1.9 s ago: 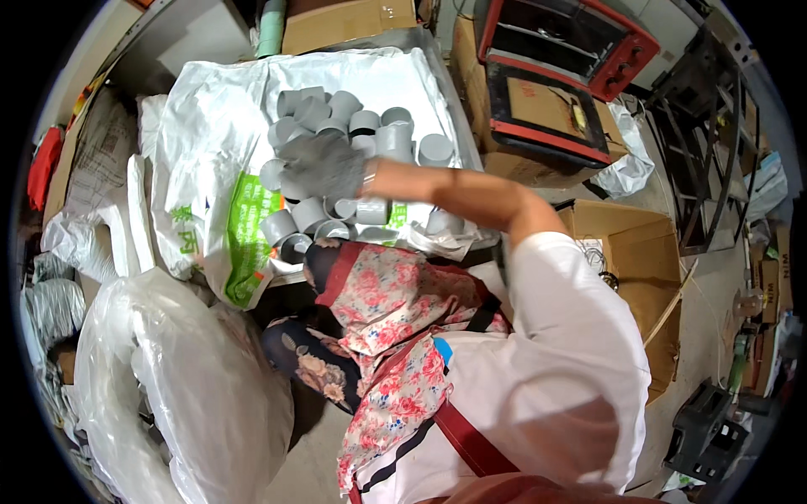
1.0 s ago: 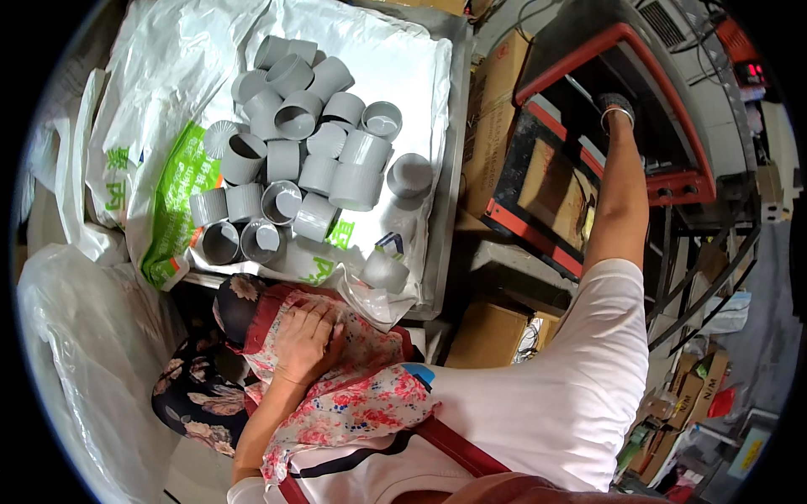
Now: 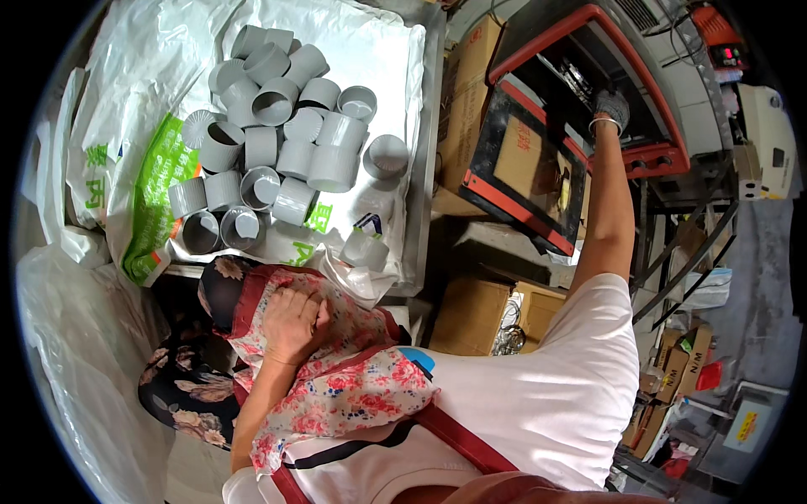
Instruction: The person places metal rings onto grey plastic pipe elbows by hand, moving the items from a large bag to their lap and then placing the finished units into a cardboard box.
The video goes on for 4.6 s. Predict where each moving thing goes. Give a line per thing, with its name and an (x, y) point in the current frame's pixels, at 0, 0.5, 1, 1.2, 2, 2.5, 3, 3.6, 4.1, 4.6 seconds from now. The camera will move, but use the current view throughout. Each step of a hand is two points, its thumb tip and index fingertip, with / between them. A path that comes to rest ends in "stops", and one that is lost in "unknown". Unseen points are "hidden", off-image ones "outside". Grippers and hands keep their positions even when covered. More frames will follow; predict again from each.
bunch of metal rings: (580, 83) (576, 73) (577, 69) (577, 66) (296, 144) (269, 168) (307, 283) (313, 317) stops
grey plastic pipe fitting: (294, 200) (294, 200) (294, 200) (294, 200) (294, 200) (270, 198) (308, 353) (304, 384) stops
left hand: (321, 304)/(320, 298) (322, 304)/(318, 300) (320, 305)/(317, 303) (322, 304)/(317, 301) (324, 312)/(319, 302) (307, 318)/(302, 299) (297, 339)/(269, 289) (290, 350)/(290, 340) (307, 356)/(305, 357) (289, 361)/(283, 355)
right hand: (601, 84)/(609, 91) (579, 70)/(586, 74) (572, 72)/(582, 71) (573, 67)/(579, 67) (308, 180)/(302, 175) (271, 196)/(275, 186) (329, 335)/(325, 318) (323, 360)/(307, 342) (336, 368)/(311, 349) (325, 363)/(311, 347)

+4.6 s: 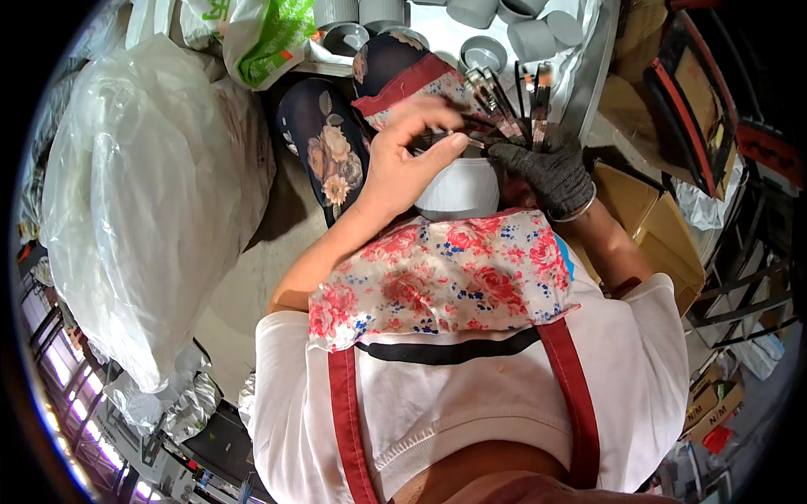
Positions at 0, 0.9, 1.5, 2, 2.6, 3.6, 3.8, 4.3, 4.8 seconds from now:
bunch of metal rings: (512, 103) (505, 116) (474, 121) (748, 250) (612, 270) (713, 242) (752, 152) hidden hidden
grey plastic pipe fitting: (458, 186) (455, 171) (455, 222) hidden hidden hidden hidden hidden hidden
left hand: (459, 138)/(453, 132) (424, 154)/(433, 128) (437, 163)/(445, 164) unknown
right hand: (498, 158)/(486, 137) (509, 174)/(502, 161) (484, 179)/(468, 162) (730, 228)/(722, 220) (594, 272)/(596, 272) (693, 247)/(698, 243) (735, 162)/(740, 168) unknown

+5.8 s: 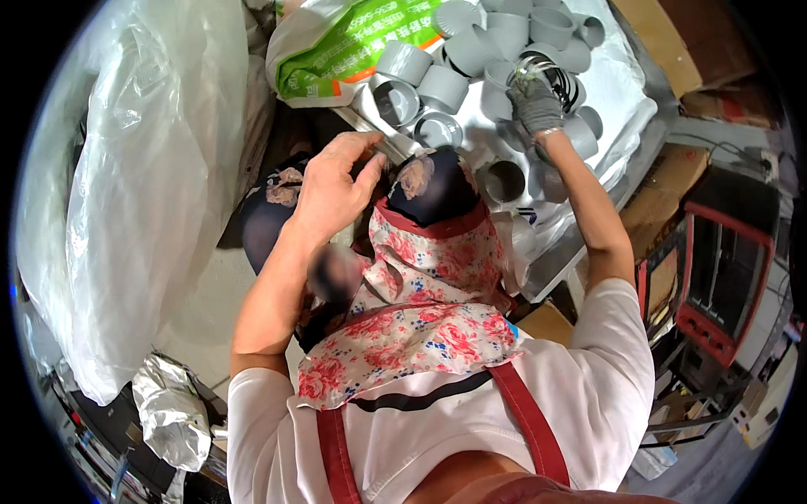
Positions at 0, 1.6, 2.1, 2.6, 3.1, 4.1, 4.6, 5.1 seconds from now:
bunch of metal rings: (545, 78) (485, 229) (477, 243) (567, 148) (498, 163) (492, 241) (496, 255) (502, 261)
grey plastic pipe fitting: (502, 101) (425, 269) (424, 308) (152, 316) hidden hidden hidden hidden
grey plastic pipe fitting: (502, 180) (502, 180) (502, 180) (502, 180) (488, 169) (444, 294) (431, 295) (437, 284)
left hand: (378, 160)/(377, 140) (410, 263)/(415, 243) (424, 278)/(434, 278) (99, 374)/(57, 321) (278, 238)/(273, 197) (458, 275)/(460, 241) (426, 281)/(435, 267) (417, 262)/(432, 243)
right hand: (518, 96)/(513, 79) (469, 277)/(467, 259) (464, 290)/(456, 272) (529, 170)/(533, 158) (486, 166)/(489, 167) (477, 275)/(468, 258) (469, 288)/(466, 268) (479, 301)/(478, 277)

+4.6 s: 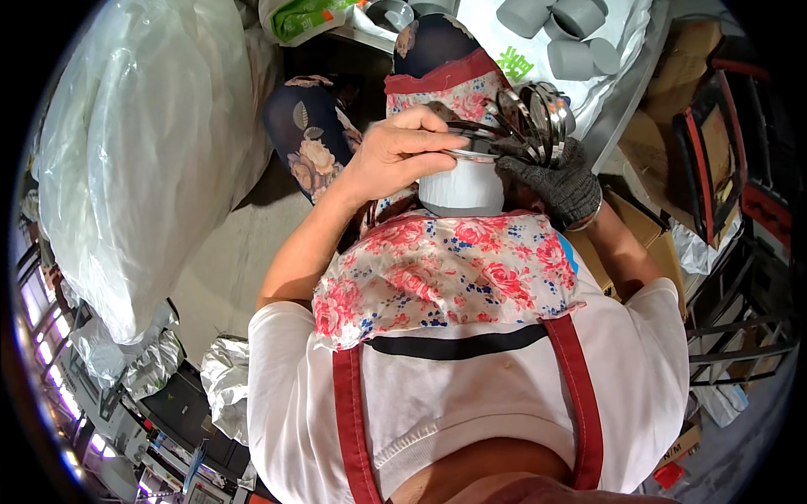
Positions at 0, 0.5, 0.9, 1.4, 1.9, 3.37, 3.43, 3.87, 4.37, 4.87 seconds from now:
bunch of metal rings: (530, 121) (538, 125) (524, 112) (603, 26) (594, 73) (514, 103) (517, 103) (513, 109) (537, 18) (478, 30)
grey plastic pipe fitting: (460, 179) (464, 161) (472, 203) (170, 174) hidden hidden hidden hidden hidden hidden
grey plastic pipe fitting: (570, 58) (570, 58) (570, 58) (567, 60) (566, 62) (469, 168) (464, 159) (471, 190) (359, 153) (88, 103)
left hand: (451, 163)/(459, 145) (430, 137)/(450, 122) (444, 151)/(456, 148) (106, 253)/(102, 210) (203, 126)/(207, 136) (439, 143)/(440, 124) (433, 136)/(438, 117) (441, 142)/(462, 139) (303, 153)/(270, 116) (162, 150)/(168, 142)
right hand: (506, 165)/(499, 145) (522, 178)/(514, 150) (510, 164)/(492, 139) (574, 58)/(573, 47) (576, 68)/(582, 65) (509, 154)/(508, 146) (512, 159)/(509, 146) (511, 153)/(490, 130) (493, 66)/(484, 52) (453, 50)/(456, 53)

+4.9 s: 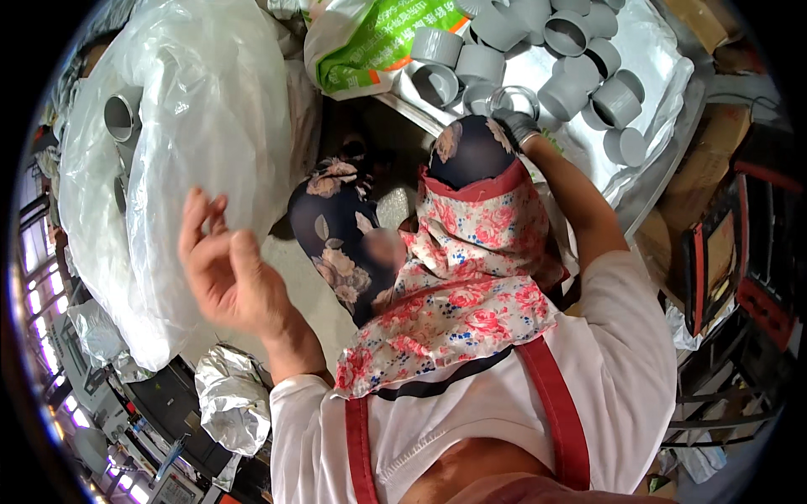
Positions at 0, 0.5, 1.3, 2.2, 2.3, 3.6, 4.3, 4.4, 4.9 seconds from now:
bunch of metal rings: (513, 105) (563, 184) (532, 218) (483, 216) (474, 214) (554, 132) (544, 214) (543, 217) (543, 237)
grey plastic pipe fitting: (482, 101) (497, 246) (465, 259) (459, 301) (455, 299) hidden hidden hidden hidden
grey plastic pipe fitting: (434, 84) (434, 84) (434, 84) (434, 84) (434, 84) (468, 203) (466, 268) (465, 266) (469, 278)
left hand: (225, 236)/(231, 231) (512, 268)/(535, 197) (442, 240)/(449, 223) (444, 267)/(431, 278) (440, 265)/(424, 274) (471, 256)/(478, 168) (441, 261)/(445, 247) (439, 255)/(441, 247) (441, 261)/(460, 240)
right hand: (487, 122)/(489, 124) (534, 241)/(532, 210) (505, 260)/(494, 250) (481, 264)/(465, 257) (472, 261)/(459, 255) (516, 186)/(501, 168) (510, 250)/(499, 236) (505, 250)/(497, 243) (500, 259)/(495, 240)

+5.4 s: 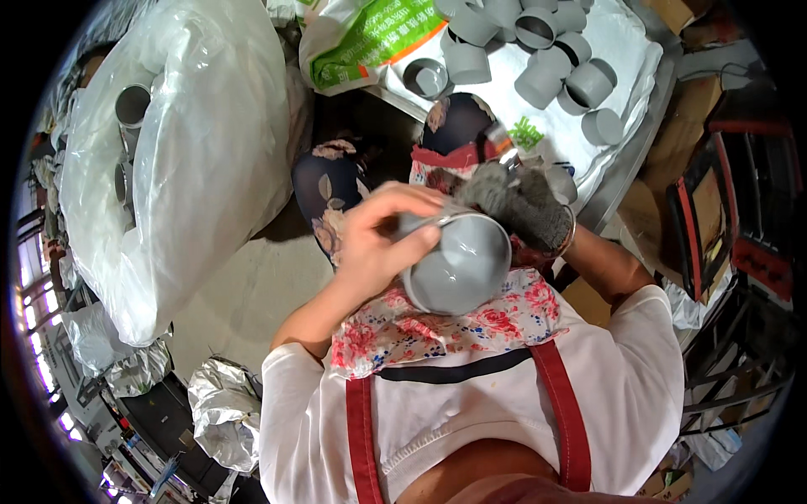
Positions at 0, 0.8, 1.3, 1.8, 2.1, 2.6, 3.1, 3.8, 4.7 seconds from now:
bunch of metal rings: (499, 146) (473, 69) (491, 151) (471, 203) (467, 219) (457, 202) hidden hidden hidden
grey plastic pipe fitting: (426, 78) (425, 68) (449, 250) (449, 263) (453, 258) (451, 249) (446, 246) (441, 253) (89, 159)
left hand: (434, 230)/(433, 217) (326, 149)/(321, 153) (473, 228)/(476, 147) (468, 257)/(462, 212) (443, 252)/(449, 227) (425, 229)/(423, 231) (417, 236)/(416, 237) (406, 222)/(427, 206) (65, 313)/(55, 262)
right hand: (486, 208)/(469, 185) (439, 82)/(439, 76) (478, 209)/(454, 199) (488, 239)/(471, 230) (491, 237)/(478, 215) (484, 220)/(480, 211) (572, 151)/(559, 132) (477, 236)/(471, 203) (577, 142)/(576, 130)

